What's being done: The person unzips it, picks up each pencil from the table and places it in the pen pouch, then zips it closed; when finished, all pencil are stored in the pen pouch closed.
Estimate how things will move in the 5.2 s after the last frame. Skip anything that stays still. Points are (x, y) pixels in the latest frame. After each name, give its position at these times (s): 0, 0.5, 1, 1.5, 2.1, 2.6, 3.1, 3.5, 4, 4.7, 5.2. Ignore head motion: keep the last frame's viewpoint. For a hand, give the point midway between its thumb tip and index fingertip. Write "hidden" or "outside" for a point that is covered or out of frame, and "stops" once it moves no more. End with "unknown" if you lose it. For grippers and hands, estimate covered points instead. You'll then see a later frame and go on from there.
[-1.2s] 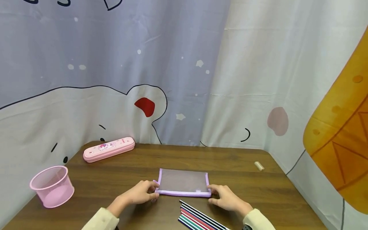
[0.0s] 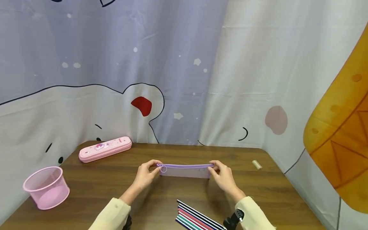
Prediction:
purple mesh zipper pouch: (185, 171) (194, 172) (196, 175) (198, 175) (191, 173) (187, 172) (184, 172) (186, 172) (187, 172) (192, 177) (189, 177)
left hand: (160, 165) (169, 167) (169, 169) (171, 170) (168, 169) (163, 168) (160, 168) (161, 168) (165, 169) (175, 185) (185, 183)
right hand: (205, 165) (171, 169) (168, 169) (173, 169) (184, 169) (203, 169) (214, 167) (215, 167) (209, 168) (193, 178) (184, 182)

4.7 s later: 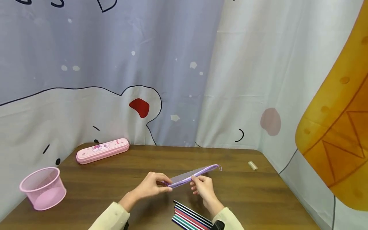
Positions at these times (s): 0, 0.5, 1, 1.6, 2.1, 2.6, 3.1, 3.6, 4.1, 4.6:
purple mesh zipper pouch: (189, 177) (185, 177) (184, 177) (174, 178) (173, 178) (173, 179) (173, 177) (173, 175) (176, 179) (179, 182)
black striped pencil: (198, 215) (198, 215) (198, 215) (198, 215) (197, 213) (197, 215) (199, 208) (197, 178) (186, 180) (184, 180)
left hand: (171, 185) (181, 183) (178, 181) (170, 166) (170, 167) (172, 169) (170, 167) (169, 162) (175, 167) (180, 170)
right hand: (189, 178) (181, 182) (179, 183) (184, 191) (194, 211) (199, 219) (199, 211) (195, 174) (184, 176) (183, 177)

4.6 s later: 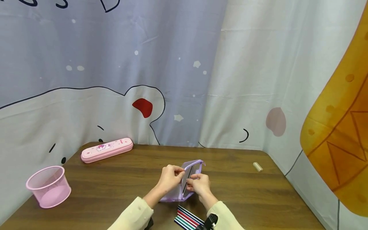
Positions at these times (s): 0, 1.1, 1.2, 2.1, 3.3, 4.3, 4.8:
purple mesh zipper pouch: (182, 183) (177, 183) (177, 183) (175, 181) (177, 185) stops
black striped pencil: (194, 216) (198, 219) (198, 219) (208, 194) (185, 183) hidden hidden
left hand: (183, 170) (174, 171) (174, 172) (172, 170) (178, 173) (176, 171) (175, 172)
right hand: (186, 177) (201, 223) (201, 224) (203, 188) (184, 176) (189, 185) (203, 227)

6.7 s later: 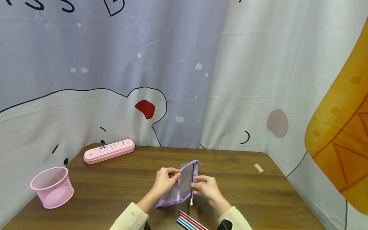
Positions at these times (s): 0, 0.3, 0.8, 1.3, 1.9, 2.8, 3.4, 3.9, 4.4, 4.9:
red striped pencil: (194, 221) (194, 221) (194, 221) (194, 221) (197, 222) (217, 203) (199, 188) (191, 185) (189, 183) (189, 181)
right hand: (190, 180) (189, 179) (188, 183) (198, 219) (205, 229) (213, 201) (196, 185) (190, 181) (188, 180) (194, 182)

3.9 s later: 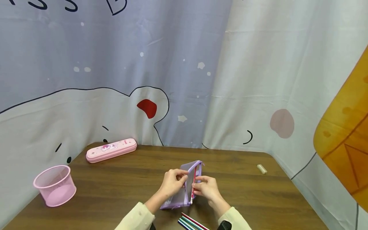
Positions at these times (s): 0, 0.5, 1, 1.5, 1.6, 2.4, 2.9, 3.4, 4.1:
red striped pencil: (193, 185) (191, 183) (190, 181) (191, 178) (191, 178) (188, 175) (188, 176) (191, 178) hidden
red striped pencil: (195, 222) (195, 222) (195, 222) (195, 222) (197, 222) (201, 222) (223, 202) (208, 186) (197, 187)
left hand: (185, 173) (186, 174) (183, 172) (181, 170) (181, 170) (177, 167) (179, 168) (183, 170) (189, 175)
right hand: (192, 180) (190, 179) (196, 182) (204, 226) (205, 228) (208, 226) (216, 198) (204, 181) (194, 180)

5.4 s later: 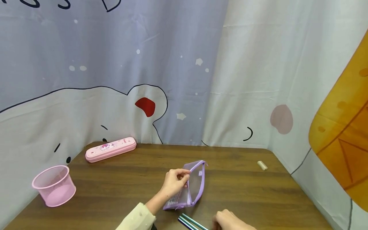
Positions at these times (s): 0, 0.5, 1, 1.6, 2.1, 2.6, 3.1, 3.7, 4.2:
teal striped pencil: (195, 222) (204, 222) (212, 222) (225, 192) (211, 193) (199, 187) (198, 185) (189, 176) (189, 177)

